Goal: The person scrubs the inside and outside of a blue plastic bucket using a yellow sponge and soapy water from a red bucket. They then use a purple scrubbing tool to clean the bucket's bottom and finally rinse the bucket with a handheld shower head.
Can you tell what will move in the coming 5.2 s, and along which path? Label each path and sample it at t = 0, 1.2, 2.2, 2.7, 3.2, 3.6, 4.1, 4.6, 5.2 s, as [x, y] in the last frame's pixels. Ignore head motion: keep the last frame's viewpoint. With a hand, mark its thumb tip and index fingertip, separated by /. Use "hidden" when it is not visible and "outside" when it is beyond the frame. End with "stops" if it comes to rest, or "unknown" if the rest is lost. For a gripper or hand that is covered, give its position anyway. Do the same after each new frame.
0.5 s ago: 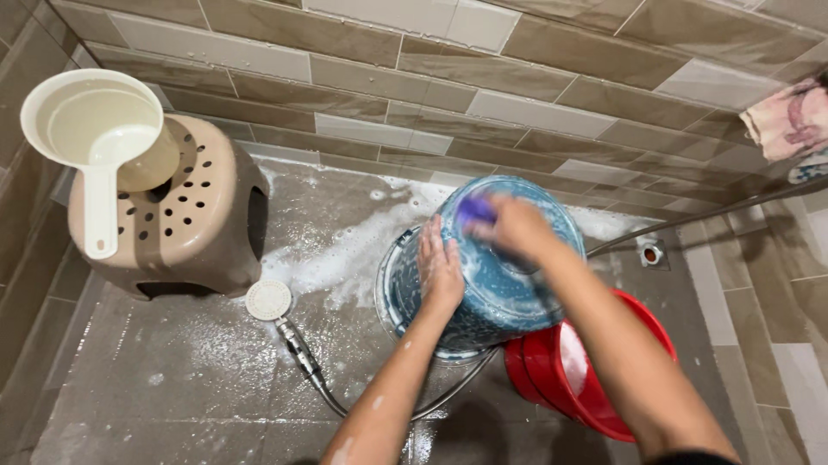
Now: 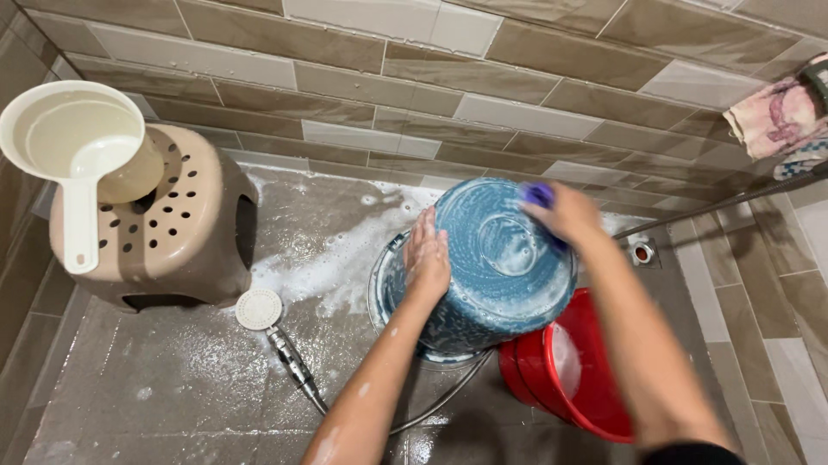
purple scrub brush: [542, 204] [567, 279] [526, 219] [627, 314] [566, 374] [587, 367] [613, 358] [640, 348] [640, 348]
chrome handheld shower head: [269, 328] [269, 328] [269, 328] [269, 328] [268, 330] [288, 304] [442, 259] [735, 254] [653, 230]
red plastic bucket: [576, 366] [576, 366] [576, 366] [576, 366] [576, 366] [624, 369] [679, 348] stops
left hand: [442, 230]/[429, 207] [448, 227]/[433, 203] [443, 224]/[438, 202] [402, 255]/[389, 248] [279, 338]/[258, 345] [313, 312]/[302, 310] [431, 260]/[433, 247] [653, 289]/[631, 254] [605, 275]/[581, 252]
right hand: [516, 213]/[536, 196] [549, 291]/[563, 264] [514, 233]/[535, 211] [600, 314]/[627, 301] [570, 350]/[589, 336] [571, 370]/[582, 352] [608, 327]/[624, 288] outside outside

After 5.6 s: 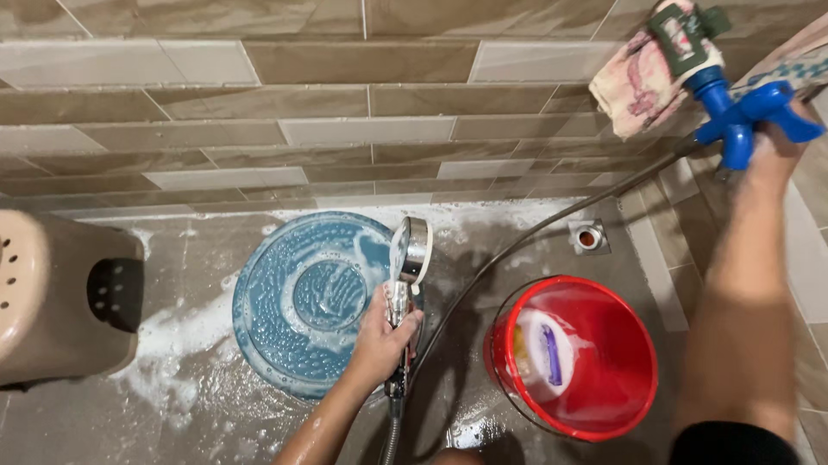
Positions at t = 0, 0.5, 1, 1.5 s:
chrome handheld shower head: [404, 275] [394, 276] [357, 293] [269, 311]
left hand: [417, 316]/[403, 292] [414, 313]/[399, 292] [383, 299]/[388, 300] [335, 285]/[344, 263]
right hand: [770, 108]/[750, 114] [773, 114]/[743, 123] [654, 200]/[621, 194] [369, 293]/[373, 275]

